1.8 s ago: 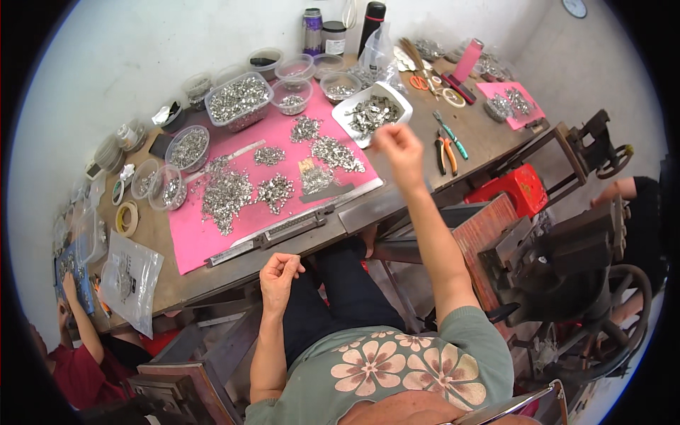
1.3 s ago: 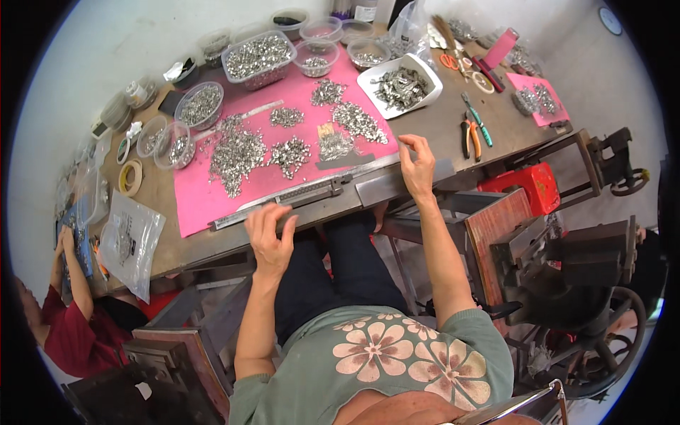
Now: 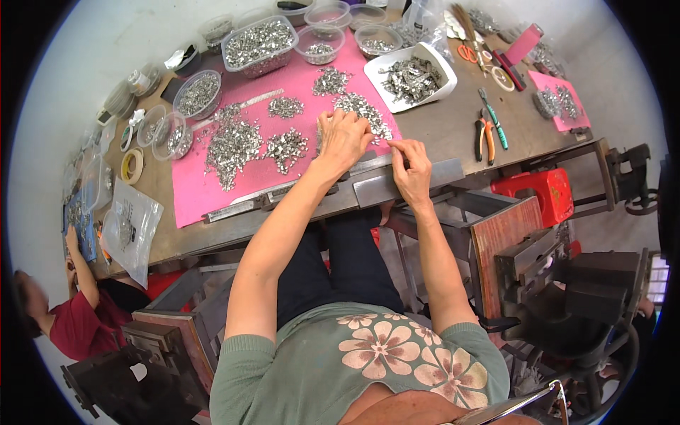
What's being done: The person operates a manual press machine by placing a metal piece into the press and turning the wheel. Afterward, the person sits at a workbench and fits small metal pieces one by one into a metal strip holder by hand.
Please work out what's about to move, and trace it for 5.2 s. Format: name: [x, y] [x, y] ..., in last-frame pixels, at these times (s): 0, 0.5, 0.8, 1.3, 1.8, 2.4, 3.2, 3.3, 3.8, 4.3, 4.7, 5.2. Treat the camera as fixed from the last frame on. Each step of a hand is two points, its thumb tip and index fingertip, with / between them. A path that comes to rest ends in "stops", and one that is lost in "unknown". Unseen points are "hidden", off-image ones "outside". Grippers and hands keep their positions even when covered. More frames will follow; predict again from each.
left hand: [368, 135]/[365, 131] [316, 157]/[310, 157] [291, 177]/[287, 176] [289, 178]/[286, 176] [305, 181]/[305, 178] [315, 181]/[314, 175] [288, 205]/[272, 188] [287, 205]/[270, 188] [288, 203]/[271, 187] [289, 203]/[271, 187] [292, 202]/[273, 184] [307, 193]/[289, 177]
right hand: [394, 150]/[391, 142] [374, 145]/[373, 140] [375, 140]/[377, 137] [326, 181]/[327, 178] [341, 170]/[336, 165] [342, 170]/[339, 164] [386, 147]/[387, 142] [385, 145]/[385, 142] [343, 169]/[342, 165] [334, 187]/[324, 179] [381, 133]/[377, 126] [392, 123]/[395, 118]

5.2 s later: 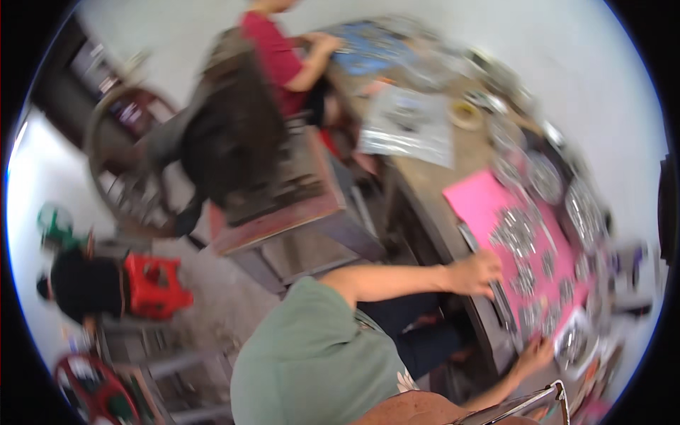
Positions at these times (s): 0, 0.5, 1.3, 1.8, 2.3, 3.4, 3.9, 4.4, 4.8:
long metal strip holder: [489, 280] [492, 274] [490, 279] [492, 279] hidden [491, 267] stops
right hand: [539, 337]/[542, 338] [544, 326]/[550, 327] [543, 330]/[549, 327] [506, 310]/[509, 312] [502, 309]/[507, 307] [504, 318]/[507, 314] [499, 256]/[501, 249] [489, 240]/[494, 237] [508, 258]/[513, 252]

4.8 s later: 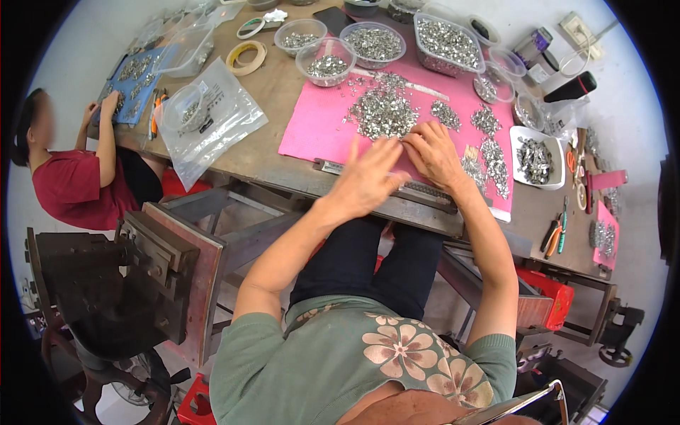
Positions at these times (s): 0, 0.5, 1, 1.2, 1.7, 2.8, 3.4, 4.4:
left hand: [402, 179]/[392, 143] [391, 162]/[402, 109] [405, 151]/[415, 97] [386, 168]/[400, 112] [410, 133]/[415, 94] [372, 158]/[361, 129] [371, 154]/[369, 148] [395, 172]/[396, 168]
right hand: [405, 148]/[405, 139] [406, 153]/[409, 132] [427, 154]/[433, 134] [408, 156]/[413, 140] [421, 151]/[420, 140] [412, 157]/[413, 152] [414, 162]/[415, 156] [420, 168]/[423, 165]

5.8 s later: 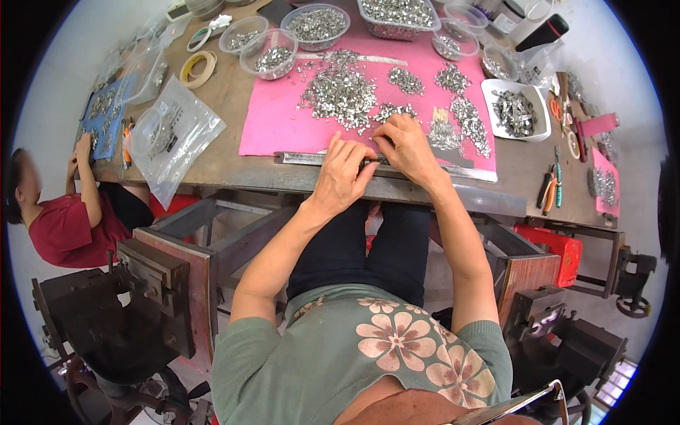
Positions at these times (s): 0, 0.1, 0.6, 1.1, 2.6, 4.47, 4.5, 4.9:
left hand: [373, 165]/[370, 158] [376, 165]/[371, 157] [343, 132]/[337, 130] [345, 126]/[342, 124] [342, 134]/[340, 129] [386, 164]/[385, 152] [386, 163]/[384, 150] [355, 151]/[356, 127]
right hand: [378, 139]/[378, 135] [375, 139]/[375, 135] [374, 141]/[372, 136] [372, 137]/[374, 134] [377, 128]/[376, 123] [408, 164]/[409, 160] stops

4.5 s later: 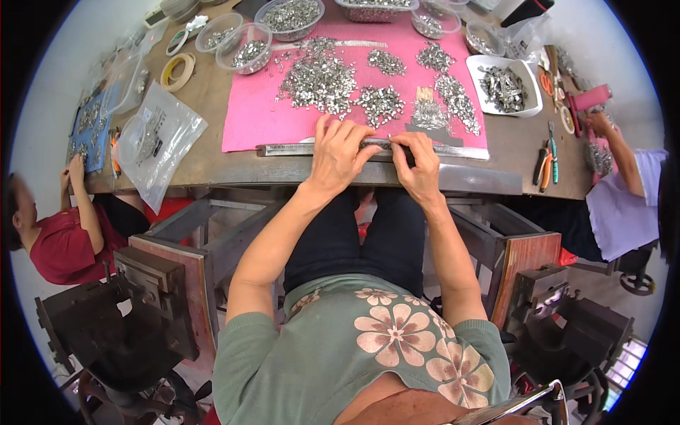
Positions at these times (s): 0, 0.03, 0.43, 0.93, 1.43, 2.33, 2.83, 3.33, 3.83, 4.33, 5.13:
left hand: [373, 147]/[371, 134] [373, 146]/[370, 133] [340, 135]/[340, 111] [318, 122]/[317, 117] [337, 117]/[337, 113] [319, 112]/[318, 111] [330, 117]/[328, 115] [341, 126]/[342, 123] [330, 123]/[329, 122] [362, 140]/[361, 137] [353, 123]/[360, 111]
right hand: [396, 145]/[397, 140] [396, 146]/[396, 141] [399, 142]/[400, 137] [381, 126]/[379, 120] [360, 112]/[356, 108] [338, 115]/[341, 111] [377, 143]/[380, 139] [385, 147]/[388, 144] [403, 143]/[403, 137] stops

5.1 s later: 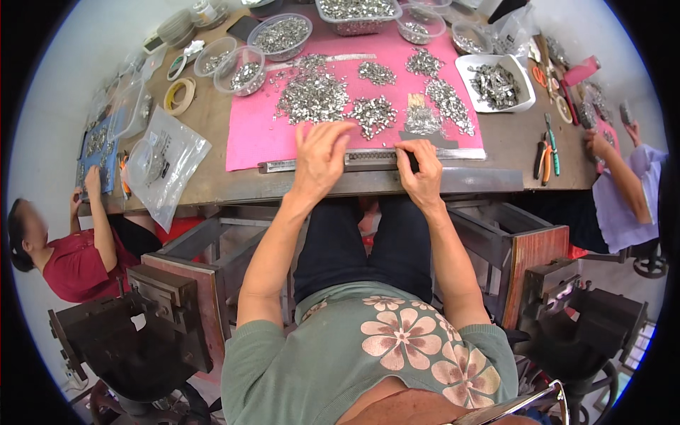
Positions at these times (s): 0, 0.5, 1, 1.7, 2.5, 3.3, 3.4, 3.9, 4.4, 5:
left hand: [347, 137]/[354, 125] [317, 146]/[317, 137] [322, 133]/[319, 130] [323, 131]/[320, 128] [321, 133]/[320, 129] [379, 158]/[380, 152] [384, 157]/[383, 150] [343, 168]/[331, 154] [343, 176]/[330, 166] [342, 162]/[335, 146]
right hand: [400, 152]/[400, 146] [369, 138]/[366, 134] [339, 133]/[343, 128] [343, 132]/[342, 130] [351, 121]/[351, 118] [401, 154]/[401, 148] [405, 152]/[403, 146] [412, 165]/[417, 152] [409, 174]/[418, 162] [411, 165]/[417, 149]

